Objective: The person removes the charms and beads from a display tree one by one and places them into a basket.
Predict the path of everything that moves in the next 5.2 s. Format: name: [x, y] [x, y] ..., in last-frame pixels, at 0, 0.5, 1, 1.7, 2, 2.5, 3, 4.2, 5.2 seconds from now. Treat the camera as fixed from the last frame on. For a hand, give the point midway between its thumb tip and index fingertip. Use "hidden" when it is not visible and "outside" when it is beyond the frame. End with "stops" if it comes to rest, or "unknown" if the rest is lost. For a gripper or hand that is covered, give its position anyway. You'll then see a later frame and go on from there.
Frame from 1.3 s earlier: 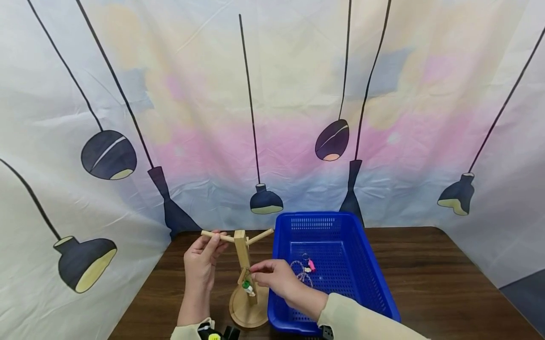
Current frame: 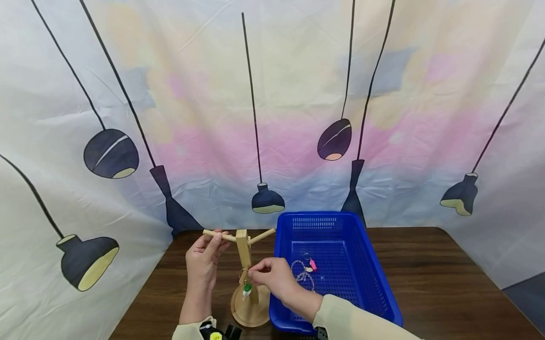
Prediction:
green and white charm keychain: [247, 290] [246, 294] [245, 298] [245, 301] [245, 304] [247, 298] [258, 281] [289, 261] [294, 279]
right hand: [240, 276] [239, 279] [239, 281] [238, 284] [237, 285] [240, 280] [252, 264] [283, 246] [289, 264]

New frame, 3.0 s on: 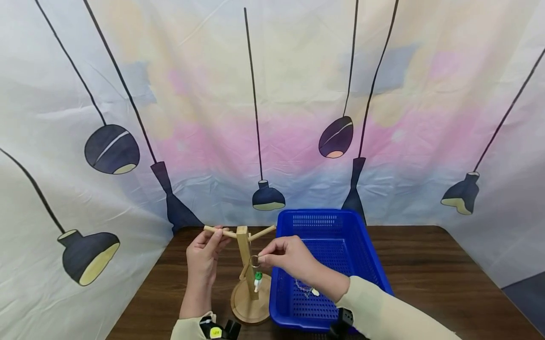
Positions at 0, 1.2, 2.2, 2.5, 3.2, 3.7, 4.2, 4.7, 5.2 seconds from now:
green and white charm keychain: [258, 278] [289, 258] [294, 276] [294, 279] [300, 276] stops
right hand: [253, 261] [284, 243] [289, 261] [289, 265] [295, 260] [295, 259] [295, 258] [293, 259] [292, 262]

